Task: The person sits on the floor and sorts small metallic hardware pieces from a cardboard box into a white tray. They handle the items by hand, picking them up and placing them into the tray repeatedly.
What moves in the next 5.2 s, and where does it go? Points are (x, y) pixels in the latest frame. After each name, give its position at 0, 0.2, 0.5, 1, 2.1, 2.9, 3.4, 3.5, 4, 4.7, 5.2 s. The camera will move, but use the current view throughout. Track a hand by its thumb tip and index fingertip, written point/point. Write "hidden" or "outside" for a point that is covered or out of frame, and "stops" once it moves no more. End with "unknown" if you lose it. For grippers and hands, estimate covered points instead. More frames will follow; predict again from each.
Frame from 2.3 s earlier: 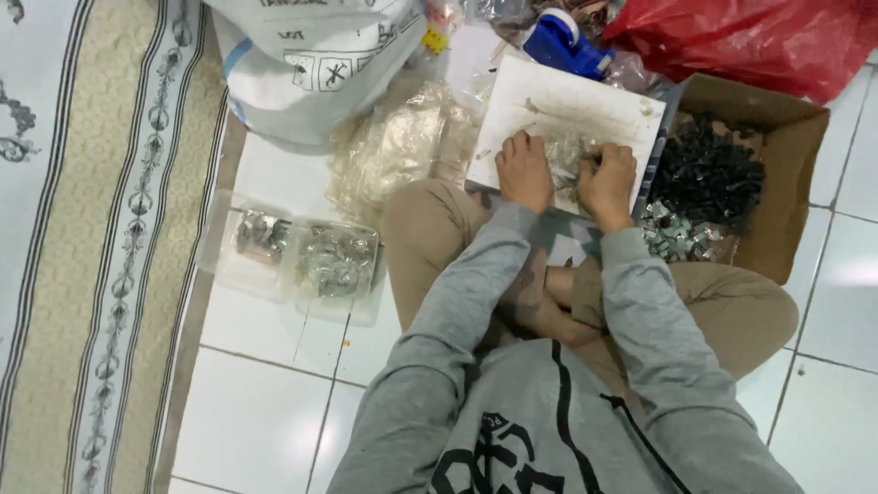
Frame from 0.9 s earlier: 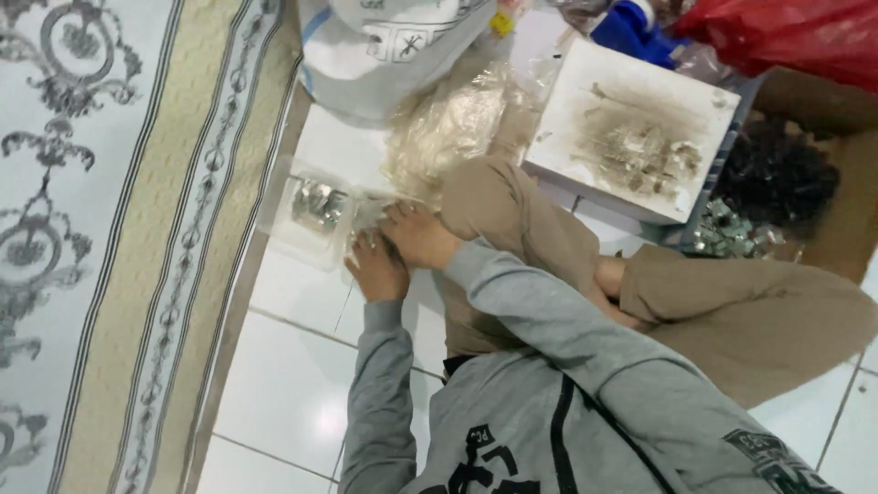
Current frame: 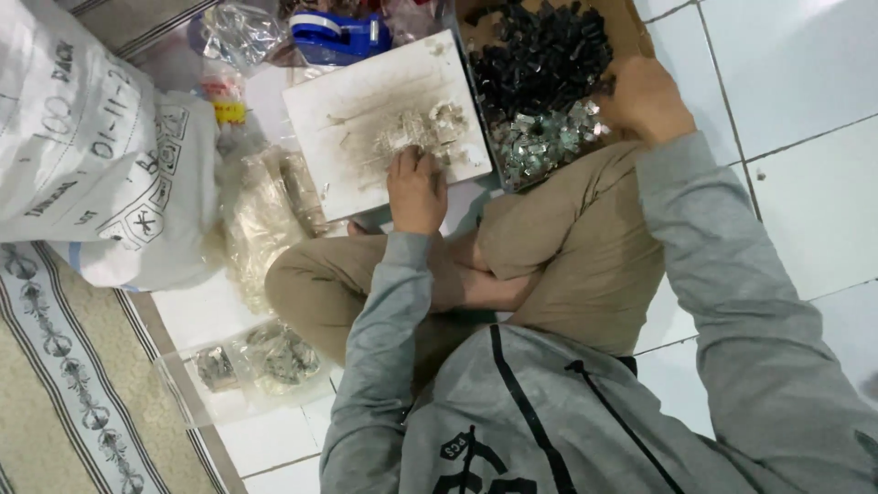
handful of silver metal clips: hidden hidden hidden hidden hidden (538, 121) (445, 106) (405, 118) (379, 138) (390, 129) (390, 129)
left hand: (436, 174)/(433, 165) (462, 160)/(457, 146) (461, 151)/(459, 144) (512, 134)/(516, 130) (524, 139)/(526, 140) (529, 132)/(532, 138) (449, 113)/(456, 106) (412, 124)/(420, 114) (376, 139)/(376, 131) (522, 148)/(524, 151) (528, 145)/(530, 149)
right hand: (595, 98)/(608, 91) (577, 135)/(582, 122) (539, 143)/(541, 127) (536, 104)/(538, 90) (538, 137)/(543, 133) (547, 134)/(545, 128) (455, 110)/(463, 116) (417, 121)/(425, 121) (398, 125)/(389, 119) (552, 133)/(551, 128) (546, 139)/(543, 135)

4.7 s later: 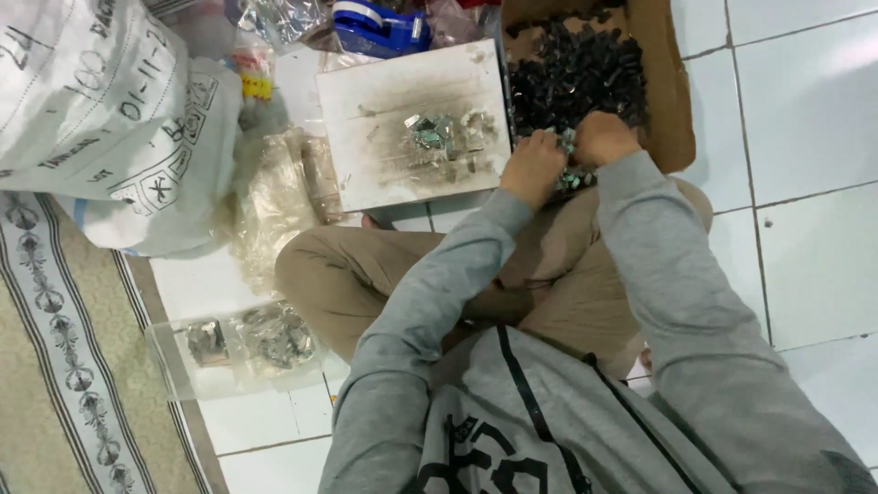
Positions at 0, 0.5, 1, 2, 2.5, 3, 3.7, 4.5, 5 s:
handful of silver metal clips: hidden hidden hidden hidden (576, 113) (448, 124) (432, 138) stops
left hand: (551, 160)/(553, 163) (553, 157)/(554, 161) (549, 146)/(548, 148) (552, 135)/(556, 147) (558, 113)/(560, 129) (435, 128)/(439, 121) (424, 163)/(401, 124) (439, 165)/(409, 129) (435, 161)/(406, 131)
right hand: (581, 149)/(580, 144) (570, 154)/(567, 150) (577, 143)/(576, 147) (564, 137)/(566, 127) (578, 130)/(573, 98) (455, 129)/(451, 118) (462, 151)/(451, 116) (469, 140)/(454, 122) (456, 150)/(452, 116)

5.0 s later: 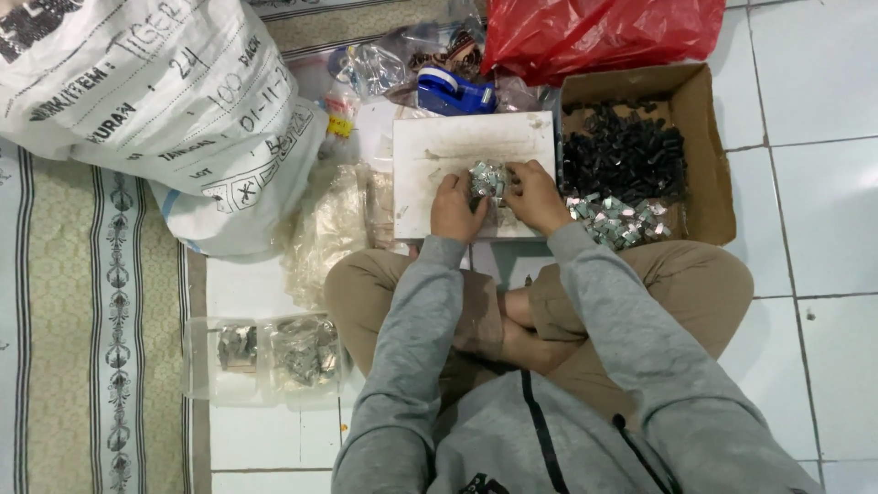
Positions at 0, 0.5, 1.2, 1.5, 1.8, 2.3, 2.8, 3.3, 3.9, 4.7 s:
small clear plastic bag: hidden hidden hidden hidden (385, 182) (434, 193) (437, 195) (446, 177) (457, 192) (460, 178)
left hand: (487, 199)/(467, 172) (348, 216)/(318, 213) (385, 193)/(387, 189) (387, 193)/(388, 195) (372, 188)/(374, 178) (425, 188)/(421, 172) (424, 168)/(405, 160) (421, 160)/(424, 163) (456, 178)/(457, 179) (463, 200)/(458, 157)
right hand: (507, 193)/(507, 166) (511, 193)/(509, 172) (514, 192)/(512, 171) (515, 189)/(513, 172) (516, 189)/(513, 173) (467, 202)/(468, 171) (457, 192)/(454, 192) (469, 179)/(464, 180) (460, 188)/(460, 184) (467, 171)/(466, 164)

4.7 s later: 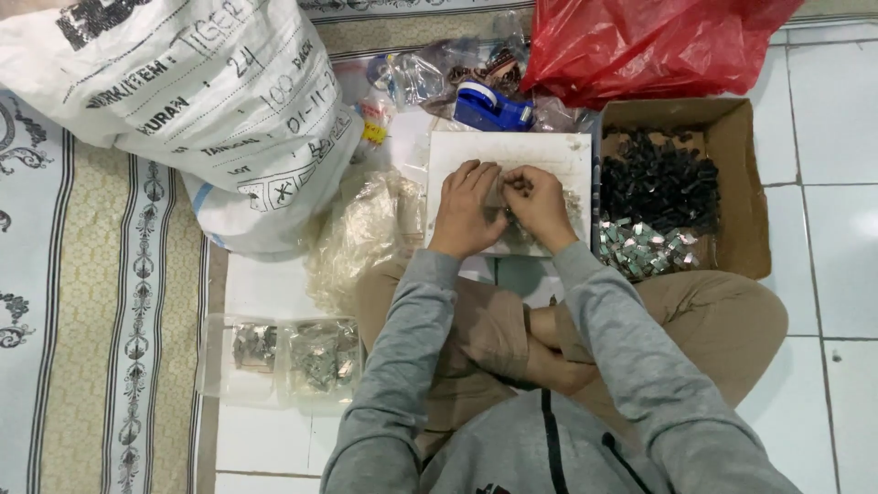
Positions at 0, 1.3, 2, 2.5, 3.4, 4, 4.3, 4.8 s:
left hand: (499, 214)/(499, 171) (497, 208)/(491, 175) (503, 208)/(496, 175) (506, 203)/(498, 174) (505, 209)/(504, 167) (504, 208)/(502, 161) (504, 196)/(495, 167) (495, 195)/(483, 169)
right hand: (503, 186)/(502, 178) (516, 206)/(515, 192) (532, 177)/(533, 165) (517, 178)/(516, 168) (514, 186)/(516, 156) (512, 186)/(510, 172) (531, 173)/(530, 160) (529, 212)/(539, 187)

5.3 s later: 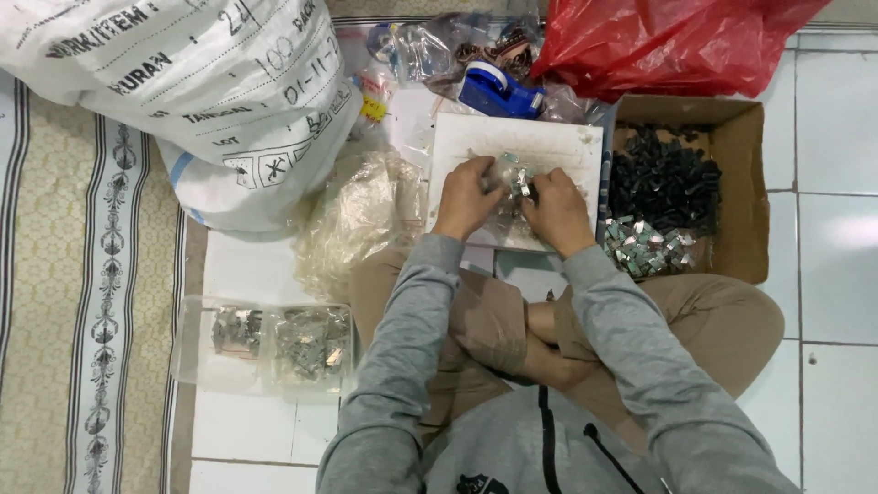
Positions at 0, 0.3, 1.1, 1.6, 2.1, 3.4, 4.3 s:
right hand: (525, 201)/(535, 189) (540, 190)/(541, 194) (524, 181)/(530, 189) (517, 173)/(517, 171) (543, 162)/(538, 149) (530, 200)/(521, 178) (536, 186)/(535, 169)

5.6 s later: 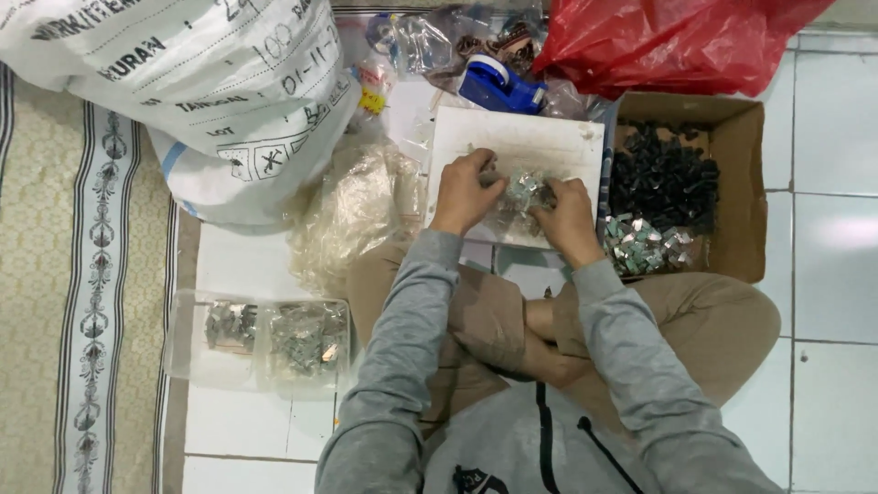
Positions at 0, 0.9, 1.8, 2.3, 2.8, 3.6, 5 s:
right hand: (532, 208)/(546, 182) (518, 187)/(523, 173) (510, 169)/(509, 159) (535, 156)/(527, 147) (516, 197)/(535, 172) (522, 191)/(525, 183) (522, 149)/(519, 139)

